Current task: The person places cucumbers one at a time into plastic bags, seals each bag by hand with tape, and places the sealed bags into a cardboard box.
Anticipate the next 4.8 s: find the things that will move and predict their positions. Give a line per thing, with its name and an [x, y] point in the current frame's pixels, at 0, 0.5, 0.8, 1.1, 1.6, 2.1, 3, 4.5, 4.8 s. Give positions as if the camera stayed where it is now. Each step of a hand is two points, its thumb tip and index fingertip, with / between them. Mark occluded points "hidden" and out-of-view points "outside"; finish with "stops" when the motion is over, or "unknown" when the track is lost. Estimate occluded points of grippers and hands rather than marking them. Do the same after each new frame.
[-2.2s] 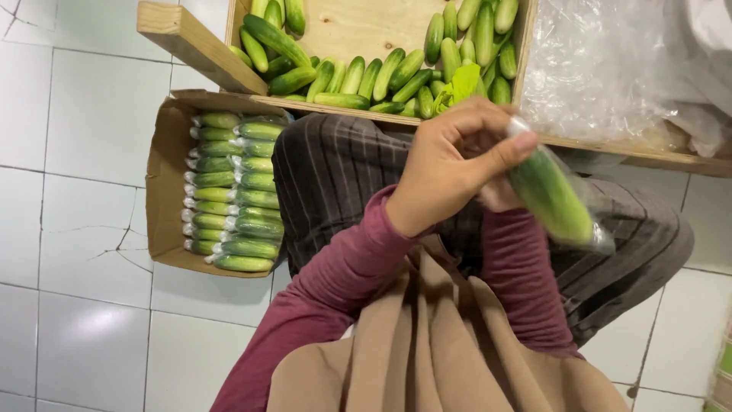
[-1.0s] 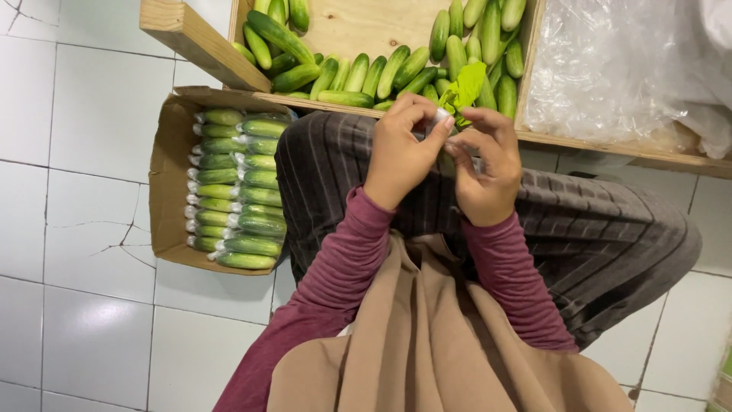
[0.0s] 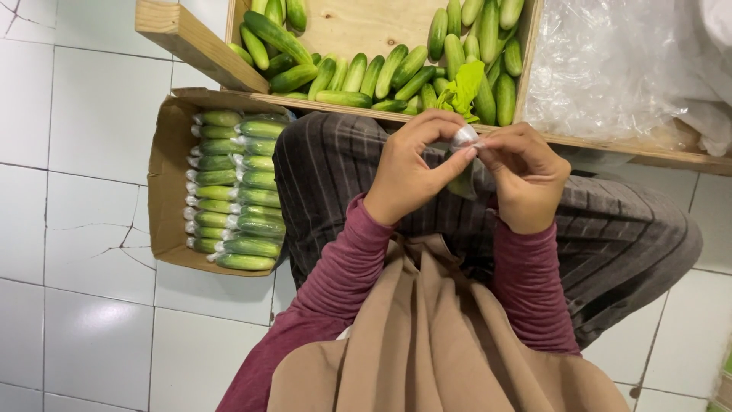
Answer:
cucumber in a clear plastic bag: [462, 169] [459, 179] [453, 184] [442, 191] [437, 199] [443, 212] [436, 170] [201, 247] [204, 251]
left hand: [474, 148]/[469, 137] [470, 157]/[468, 150] [466, 150]/[465, 142] [459, 140]/[461, 130] [464, 145]/[465, 134] [482, 174]/[485, 163] [434, 136]/[417, 98] [230, 249]/[213, 245] [234, 246]/[216, 244]
right hand: [472, 141]/[478, 143] [473, 148]/[472, 128] [470, 149]/[476, 144] [463, 148]/[469, 142] [470, 146]/[473, 131] [486, 167]/[486, 169] [447, 140]/[418, 136] [193, 262]/[181, 247] [203, 259]/[200, 256]

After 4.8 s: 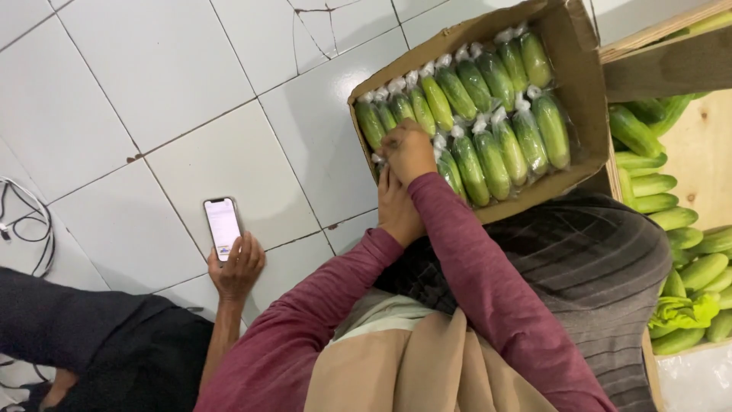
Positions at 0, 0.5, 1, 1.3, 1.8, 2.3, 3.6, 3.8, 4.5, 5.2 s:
yellow-green cloth: [684, 312] [684, 312] [684, 312] [684, 312] [682, 321] [672, 309] [684, 346] [674, 343] [686, 329] [680, 331]
dark-tipped green cucumber: [662, 252] [662, 252] [662, 252] [662, 252] [662, 252] [667, 264] [639, 281] [620, 279] [623, 283] [624, 285]
left hand: [438, 195]/[425, 170] [439, 199]/[427, 175] [561, 217]/[557, 188] [724, 358]/outside [672, 275]/[673, 270] [687, 291]/[696, 274] [680, 285]/[664, 290] [659, 276]/[645, 279] [676, 284]/[672, 291] [682, 284]/[667, 290]
right hand: [382, 149]/[383, 142] [396, 168]/[398, 148] [653, 256]/[675, 240] [705, 336]/[723, 333] [649, 333]/[705, 345] [638, 321]/[682, 322] [691, 388]/[706, 379] [678, 370]/outside [669, 364]/[706, 354] [659, 367]/[697, 357]

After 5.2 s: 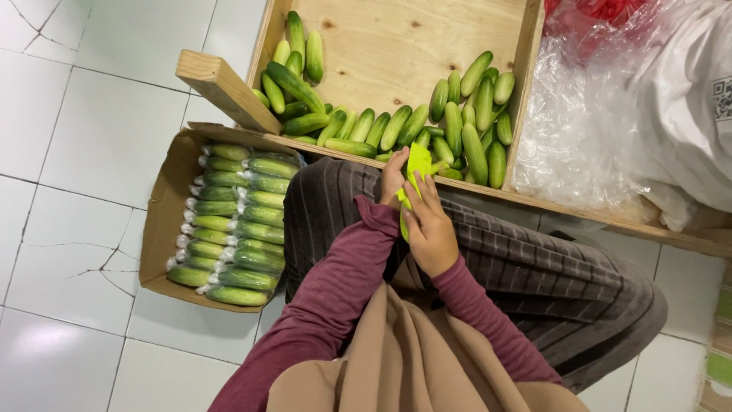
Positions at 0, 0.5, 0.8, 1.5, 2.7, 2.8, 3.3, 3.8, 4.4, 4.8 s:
yellow-green cloth: [416, 174] [426, 161] [416, 175] [427, 192] [421, 193] [417, 201] [438, 178] [441, 178] [427, 204] [449, 203]
dark-tipped green cucumber: [409, 177] [416, 178] [408, 178] [419, 184] [419, 188] [415, 184] [433, 191] [432, 193] [417, 189] [440, 188]
left hand: [406, 146]/[408, 157] [417, 150]/[413, 162] [404, 150]/[412, 149] [418, 147]/[418, 150] [413, 156]/[419, 159] [404, 154]/[419, 160] [429, 161]/[438, 160] [425, 164]/[437, 167] [404, 155]/[415, 168] [434, 152]/[446, 155]
right hand: [406, 211]/[404, 183] [421, 175]/[440, 142] [411, 209]/[415, 176] [430, 200]/[432, 174] [425, 190]/[427, 170] [416, 206]/[427, 177] [437, 170]/[453, 153] [444, 166]/[438, 158] [424, 198]/[420, 188] [460, 184]/[442, 196]

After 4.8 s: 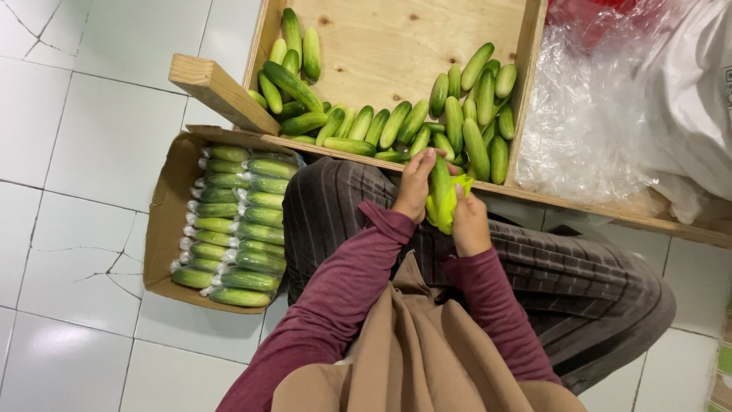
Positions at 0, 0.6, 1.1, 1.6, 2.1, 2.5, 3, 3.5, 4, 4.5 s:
yellow-green cloth: [450, 201] [443, 169] [459, 165] [460, 171] [437, 181] [451, 169] [436, 182] [448, 164] [424, 208] [450, 160]
dark-tipped green cucumber: [440, 185] [438, 174] [450, 184] [444, 192] [435, 180] [438, 194] [425, 184] [434, 196] [427, 181] [433, 191]
left hand: [433, 150]/[445, 152] [430, 152]/[451, 143] [447, 161]/[463, 158] [447, 172]/[457, 148] [428, 164]/[434, 154] [436, 166]/[445, 159] [421, 158]/[426, 155] [428, 155]/[453, 152] [426, 155]/[438, 148] [437, 158]/[442, 150]
right hand: [460, 182]/[442, 194] [438, 173]/[457, 152] [463, 161]/[464, 144] [466, 161]/[475, 142] [433, 196]/[457, 158] [453, 158]/[482, 135] [431, 197]/[425, 175] [447, 174]/[460, 142] [437, 226]/[438, 184] [450, 156]/[449, 145]

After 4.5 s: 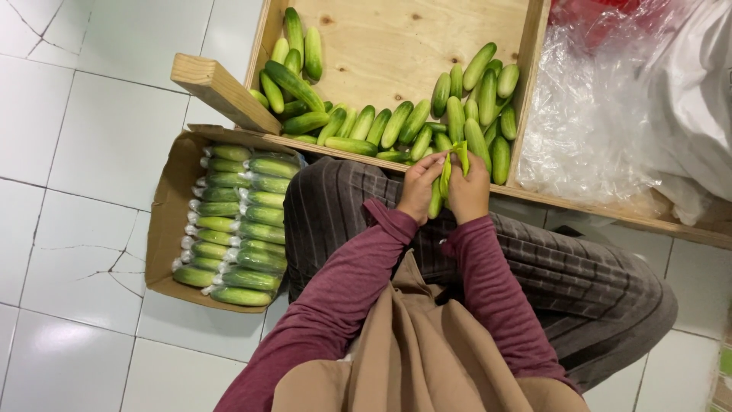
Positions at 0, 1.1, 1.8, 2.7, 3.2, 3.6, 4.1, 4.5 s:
yellow-green cloth: [454, 161] [459, 172] [454, 178] [446, 199] [453, 167] [456, 166] stops
left hand: [441, 158]/[447, 151] [448, 165]/[456, 158] [438, 162]/[439, 170] [428, 145]/[433, 132] [441, 154]/[455, 140] [439, 154]/[443, 150] [450, 162]/[455, 161] [447, 166]/[453, 160]
right hand: [455, 157]/[453, 146] [462, 159]/[461, 154] [446, 169]/[439, 170] [448, 199]/[444, 176] [451, 174]/[467, 149] [456, 162]/[465, 162] [466, 167]/[471, 155] [467, 169]/[464, 158]

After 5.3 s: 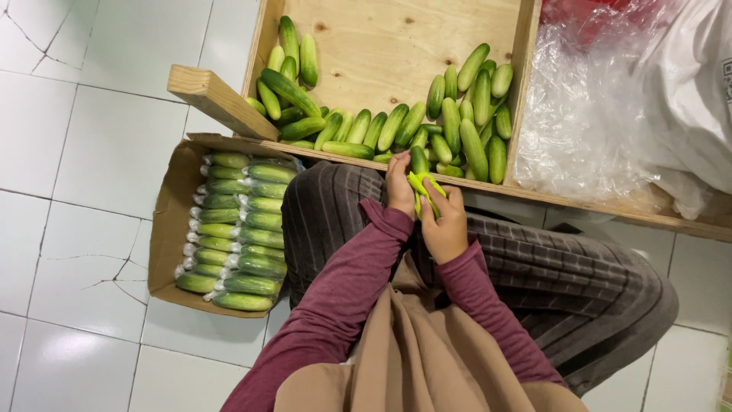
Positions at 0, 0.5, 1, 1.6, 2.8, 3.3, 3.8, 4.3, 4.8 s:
yellow-green cloth: [426, 190] [440, 160] [438, 168] [426, 200] [459, 162] stops
dark-tipped green cucumber: [420, 175] [428, 188] [427, 188] [420, 178] [547, 218] [554, 218] [555, 215] [560, 212] [588, 214]
empty clear plastic bag: hidden hidden hidden hidden hidden hidden hidden [583, 160] [567, 205]
left hand: [406, 157]/[407, 157] [431, 164]/[430, 157] [434, 156]/[441, 149] [416, 156]/[416, 148] [560, 179]/[569, 179] [563, 160]/[550, 151] [559, 155]/[545, 147] [583, 148]/[577, 146] [578, 246]/[585, 245]
right hand: [425, 199]/[426, 179] [438, 172]/[445, 151] [434, 182]/[440, 159] [430, 210]/[425, 190] [545, 218]/[533, 212] [556, 216]/[546, 212] [555, 213]/[546, 206] [561, 208]/[551, 204] [575, 201]/[578, 196]

